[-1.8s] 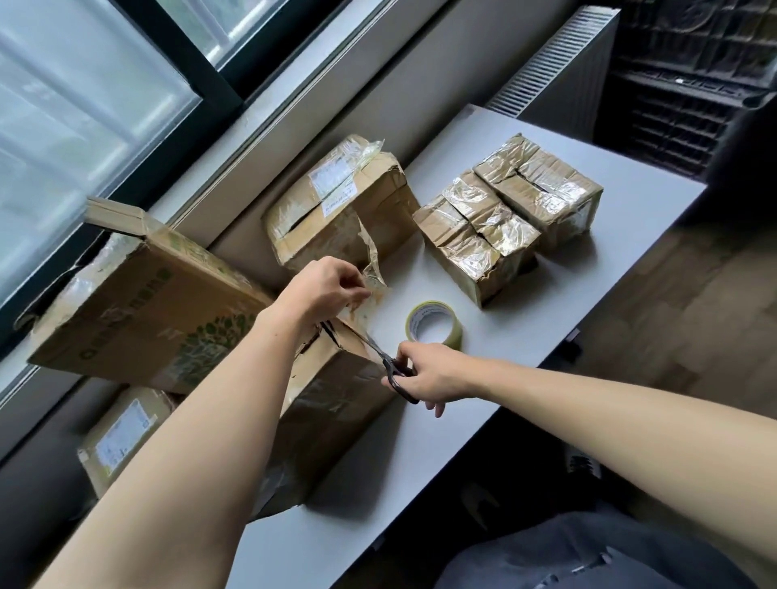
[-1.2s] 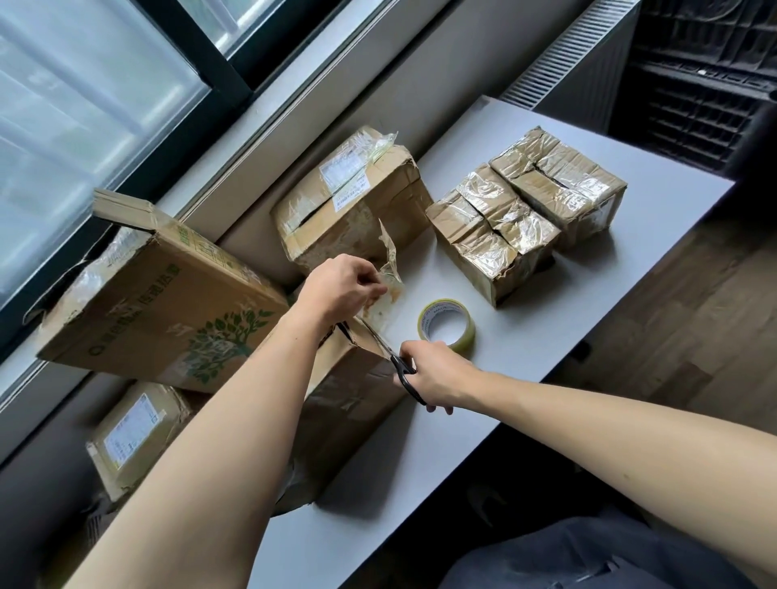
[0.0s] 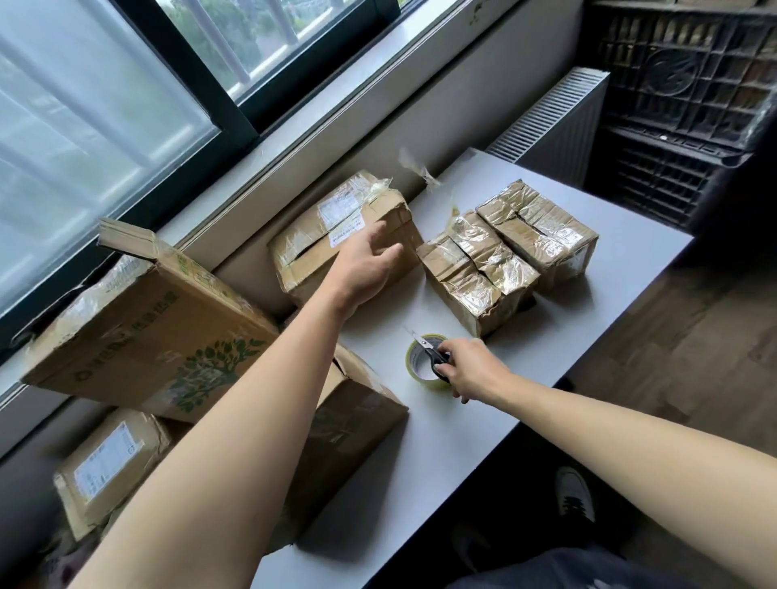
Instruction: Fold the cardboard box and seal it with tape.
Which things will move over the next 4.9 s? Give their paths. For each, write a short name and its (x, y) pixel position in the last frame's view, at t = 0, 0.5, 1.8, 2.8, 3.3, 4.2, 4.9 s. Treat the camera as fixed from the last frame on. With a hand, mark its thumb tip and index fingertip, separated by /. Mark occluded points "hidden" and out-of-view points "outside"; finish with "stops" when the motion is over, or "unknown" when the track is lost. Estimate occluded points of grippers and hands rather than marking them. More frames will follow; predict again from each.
long brown cardboard box: (334, 437) (334, 437) (231, 516) (215, 542) (220, 539) (242, 537) (296, 474)
black-handled scissors: (431, 351) (419, 337) (311, 517) stops
scrap of old packing tape: (419, 169) (480, 196) hidden hidden hidden hidden hidden
left hand: (400, 248)/(382, 222) (330, 308)/(331, 297) (200, 462)/(197, 471) (189, 460)/(197, 470) (202, 491)/(203, 514) (236, 467)/(229, 443) (271, 399)/(262, 390)
right hand: (438, 363)/(440, 366) (450, 342)/(441, 343) (289, 390)/(297, 376) (262, 404)/(272, 390) (263, 379)/(272, 365) (261, 434)/(256, 443) (276, 400)/(280, 399)

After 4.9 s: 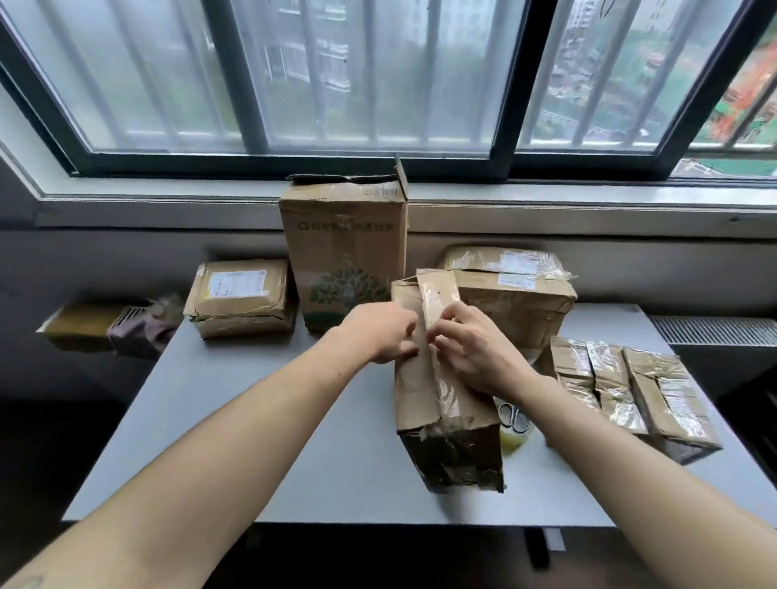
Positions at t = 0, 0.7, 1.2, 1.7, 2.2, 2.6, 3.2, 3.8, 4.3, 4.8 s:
long brown cardboard box: (443, 389) (414, 400) (389, 401) (385, 397) stops
left hand: (415, 337)/(407, 328) (410, 337)/(403, 343) (389, 341)/(382, 347) (385, 334)/(381, 339) (381, 341)/(373, 345) (363, 325)/(353, 343) (360, 352)/(352, 353) (348, 350)/(326, 348) (332, 335)/(326, 347) (368, 351)/(336, 318)
right hand: (435, 339)/(428, 342) (436, 342)/(426, 342) (407, 351)/(391, 347) (394, 352)/(391, 338) (385, 363)/(390, 355) (378, 370)/(394, 368) (382, 374)/(392, 370) (376, 408)/(386, 372) (372, 388)/(383, 360) (384, 381)/(392, 335)

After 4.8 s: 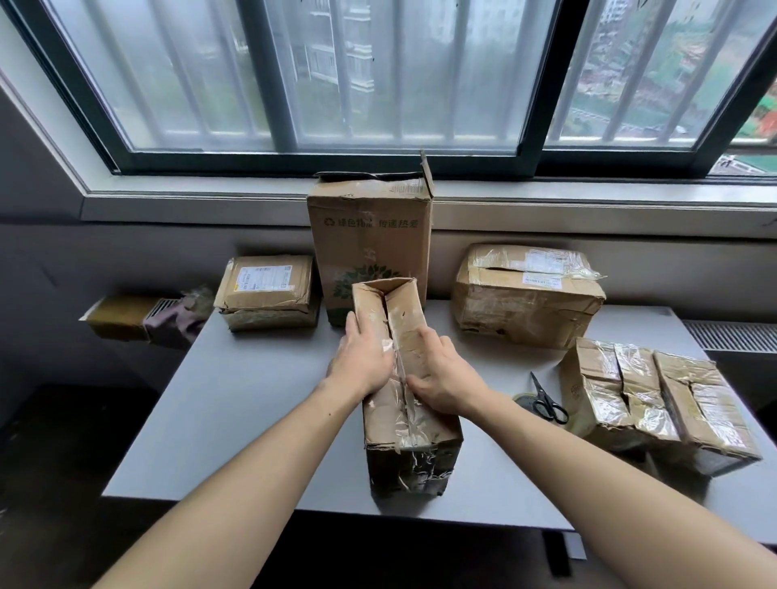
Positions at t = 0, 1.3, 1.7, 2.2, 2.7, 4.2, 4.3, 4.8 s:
long brown cardboard box: (404, 391) (387, 392) (389, 396) (393, 392) (397, 394) (393, 393) (395, 395) (401, 387)
left hand: (392, 346)/(360, 313) (431, 325)/(378, 296) (432, 344)/(378, 297) (426, 373)/(420, 307) (423, 377)/(418, 311) (341, 388)/(347, 314) (341, 386)/(348, 314) (359, 391)/(352, 316)
right hand: (407, 376)/(416, 331) (411, 360)/(419, 333) (447, 361)/(433, 355) (453, 325)/(452, 317) (453, 339)/(443, 310) (409, 350)/(397, 321) (402, 357)/(395, 320) (419, 382)/(404, 319)

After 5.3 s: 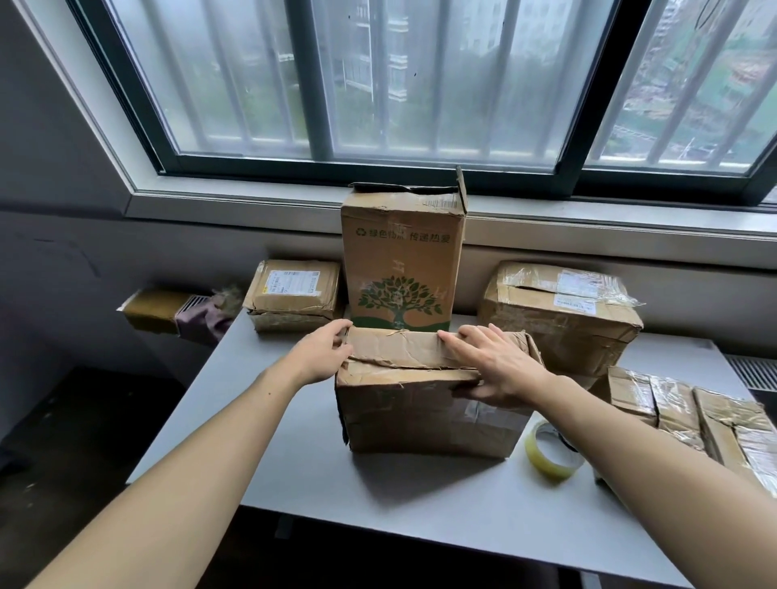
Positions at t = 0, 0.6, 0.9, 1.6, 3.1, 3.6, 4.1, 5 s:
yellowish tape roll: (555, 449) (555, 449) (555, 449) (562, 438) (490, 285) (457, 287) (463, 300) (477, 346)
left hand: (350, 345)/(350, 320) (457, 330)/(460, 325) (529, 348)/(523, 348) (554, 365)/(549, 364) (482, 280)/(483, 256) (447, 257)/(447, 260) (437, 256)/(442, 264) (382, 242)/(382, 245)
right hand: (453, 393)/(440, 328) (530, 339)/(528, 343) (569, 381)/(568, 389) (554, 451)/(545, 441) (492, 284)/(486, 286) (460, 276)/(456, 285) (453, 294)/(458, 291) (456, 303)/(459, 313)

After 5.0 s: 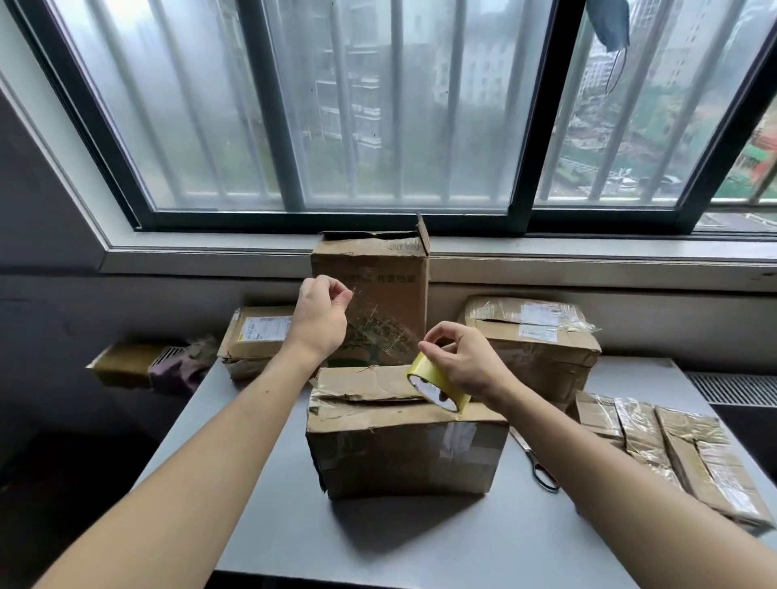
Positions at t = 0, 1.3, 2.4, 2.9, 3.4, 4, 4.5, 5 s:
long brown cardboard box: (406, 432) (390, 441) (392, 437) (392, 437) (392, 437) (392, 437) (398, 433) (369, 424)
yellowish tape roll: (439, 381) (468, 349) (413, 347) (418, 361) (403, 329) (412, 340) stops
left hand: (345, 288)/(346, 291) (427, 402)/(374, 354) (354, 325)/(368, 329) (327, 335)/(330, 332) (326, 350)/(330, 350) (370, 365)/(372, 366) (375, 367)/(365, 371) (386, 313)/(396, 338)
right hand: (418, 341)/(421, 350) (461, 301)/(463, 308) (391, 303)/(395, 309) (379, 326)/(390, 312) (376, 307)/(392, 317) (393, 313)/(409, 327) (392, 306)/(420, 332) (410, 303)/(419, 340)

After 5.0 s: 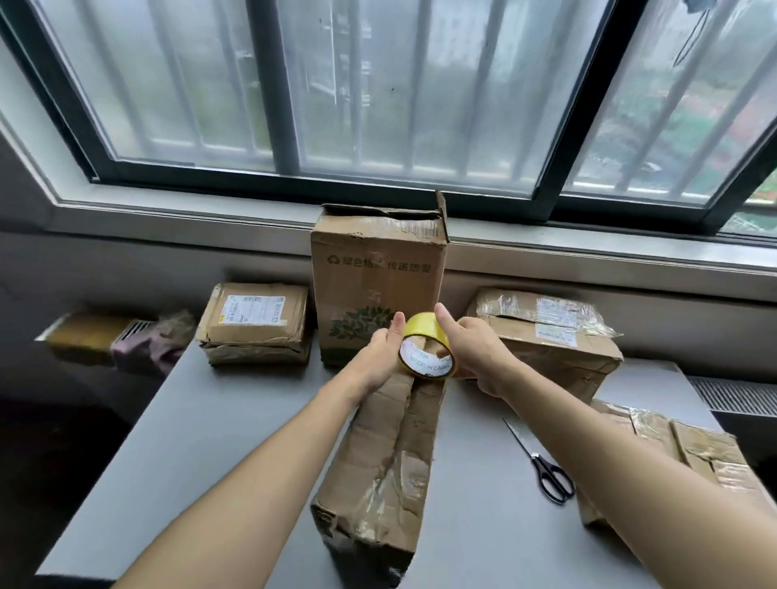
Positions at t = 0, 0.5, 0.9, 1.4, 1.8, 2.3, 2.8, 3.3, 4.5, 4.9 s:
long brown cardboard box: (386, 452) (409, 456) (402, 457) (400, 455) (401, 455) (401, 451) (406, 449) (406, 450) (405, 434) (401, 439)
yellowish tape roll: (427, 346) (432, 349) (426, 347) (452, 352) (432, 352) (464, 357) (484, 365) (480, 360) (483, 369) (484, 370)
left hand: (403, 313)/(406, 337) (459, 399)/(394, 333) (449, 398)/(388, 341) (452, 396)/(413, 326) (460, 396)/(435, 347) (454, 387)/(416, 335) (455, 390)/(420, 332) (454, 391)/(415, 330) (431, 326)/(433, 322) (457, 342)/(420, 342)
right hand: (432, 302)/(437, 343) (434, 305)/(444, 346) (427, 301)/(452, 337) (438, 305)/(471, 338) (425, 309)/(459, 342) (452, 309)/(482, 341) (482, 317)/(508, 352) (478, 315)/(506, 345) (479, 323)/(512, 358) (483, 321)/(504, 364)

